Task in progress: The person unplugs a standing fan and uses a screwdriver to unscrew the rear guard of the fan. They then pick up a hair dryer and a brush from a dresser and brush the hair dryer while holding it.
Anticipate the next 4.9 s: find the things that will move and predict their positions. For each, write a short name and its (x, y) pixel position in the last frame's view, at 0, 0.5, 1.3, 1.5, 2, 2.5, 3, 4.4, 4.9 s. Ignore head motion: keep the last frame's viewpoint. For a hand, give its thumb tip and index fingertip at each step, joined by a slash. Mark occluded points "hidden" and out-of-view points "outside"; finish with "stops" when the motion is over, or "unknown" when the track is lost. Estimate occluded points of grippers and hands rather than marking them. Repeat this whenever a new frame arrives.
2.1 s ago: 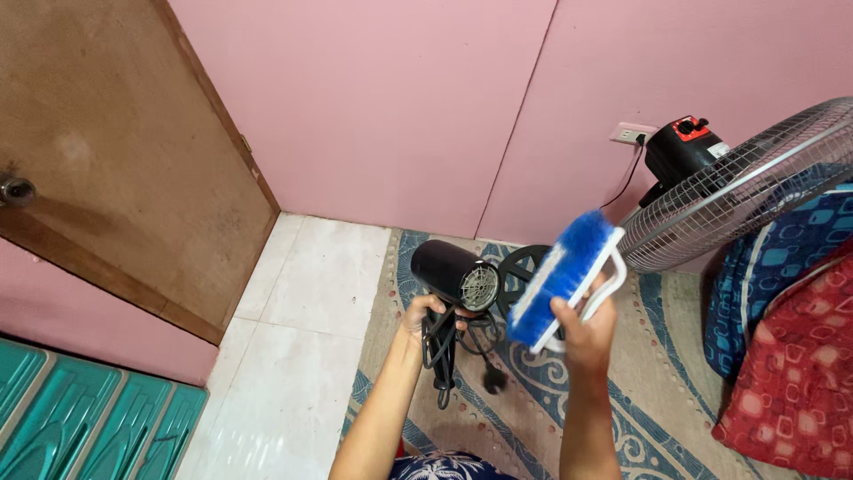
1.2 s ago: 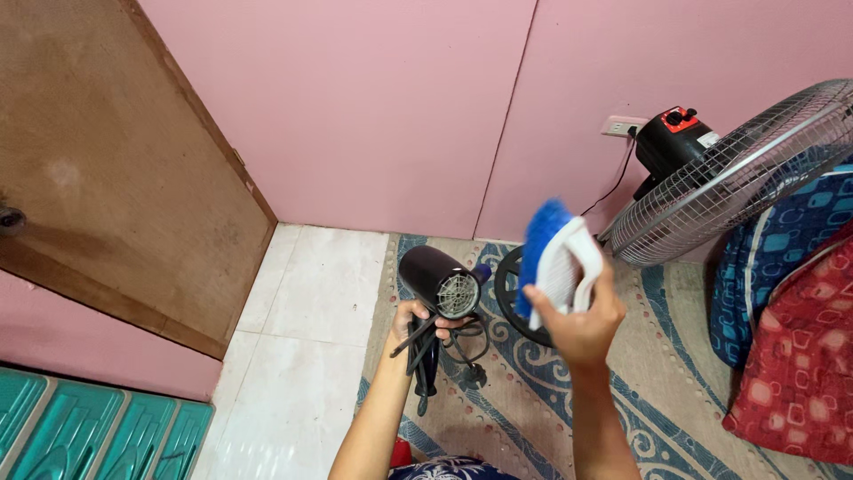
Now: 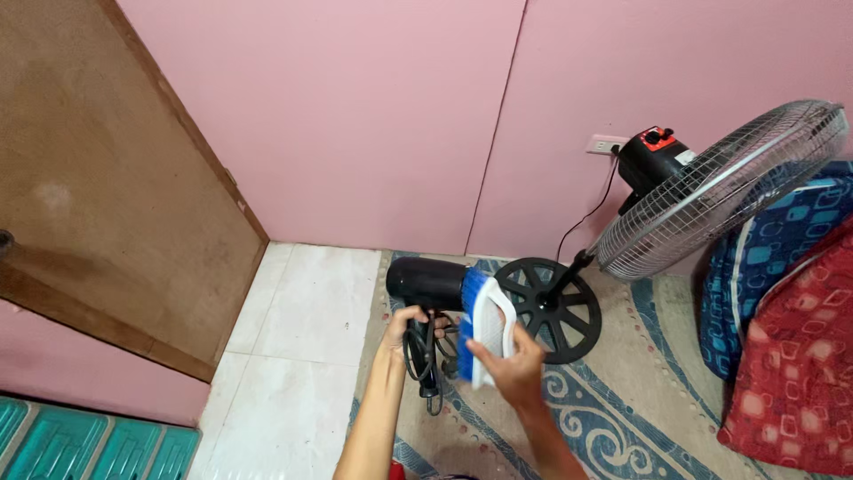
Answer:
black hair dryer: (426, 288) (437, 289) (414, 281) (412, 283) (422, 287) (444, 287) (460, 294) (453, 306) (442, 309)
blue and white scrub brush: (484, 324) (505, 316) (532, 264) (523, 280) (510, 321) (477, 341) (482, 354) (476, 368) (471, 367)
left hand: (422, 319)/(427, 314) (434, 319)/(440, 313) (410, 311)/(419, 302) (406, 318)/(413, 310) (417, 318)/(430, 302) (451, 317)/(446, 298) (465, 327)/(460, 307) (468, 340)/(456, 300) (459, 341)/(439, 294)
right hand: (473, 344)/(502, 315) (490, 334)/(515, 305) (508, 290)/(547, 261) (497, 307)/(531, 284) (499, 337)/(523, 299) (465, 328)/(494, 285) (489, 328)/(483, 320) (465, 336)/(436, 276) (452, 340)/(433, 278)

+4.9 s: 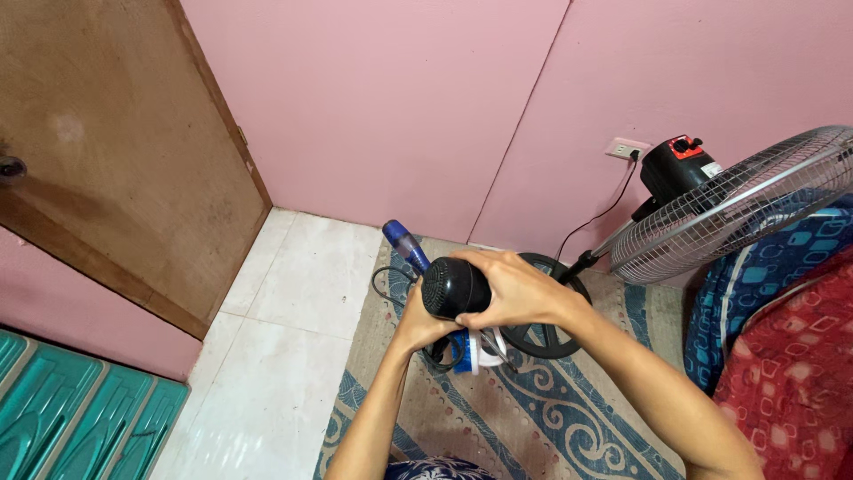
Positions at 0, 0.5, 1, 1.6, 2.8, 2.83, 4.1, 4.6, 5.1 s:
black hair dryer: (456, 289) (451, 297) (446, 294) (452, 280) (457, 270) (457, 270) (449, 264) (444, 262) (435, 268)
blue and white scrub brush: (476, 349) (478, 354) (481, 359) (477, 353) (481, 343) (481, 343) (477, 338) (468, 328) (570, 280)
blue-handled screwdriver: (424, 269) (426, 267) (425, 265) (421, 269) (427, 281) (428, 281) (424, 276) (428, 280) (444, 314)
left hand: (467, 323)/(451, 275) (463, 324)/(449, 271) (461, 322)/(457, 296) (455, 324)/(454, 289) (452, 299)/(456, 296) (452, 300)/(456, 296) (439, 293)/(447, 283) (425, 285)/(432, 273) (432, 295)/(442, 290)
right hand: (467, 320)/(452, 257) (459, 328)/(451, 257) (453, 327)/(450, 237) (457, 304)/(462, 244) (461, 292)/(467, 236) (461, 292)/(466, 236) (452, 285)/(462, 214) (462, 344)/(483, 281) (557, 300)/(577, 269)

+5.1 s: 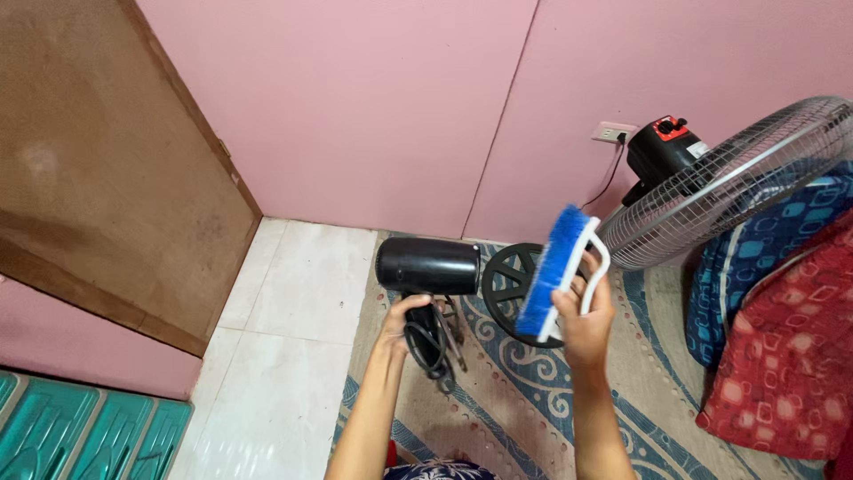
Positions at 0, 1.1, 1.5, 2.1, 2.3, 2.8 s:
black hair dryer: (426, 271) (441, 289) (442, 294) (454, 294) (451, 290) (439, 283)
blue and white scrub brush: (562, 273) (521, 287) (515, 294) (530, 293) (527, 307) (507, 304)
left hand: (426, 297)/(435, 292) (429, 321)/(436, 311) (425, 325)/(432, 315) (435, 324)/(441, 316) (439, 321)/(441, 307) (434, 314)/(439, 311)
right hand: (550, 296)/(569, 261) (514, 304)/(538, 263) (509, 311)/(529, 268) (521, 307)/(543, 271) (525, 324)/(536, 284) (498, 318)/(521, 281)

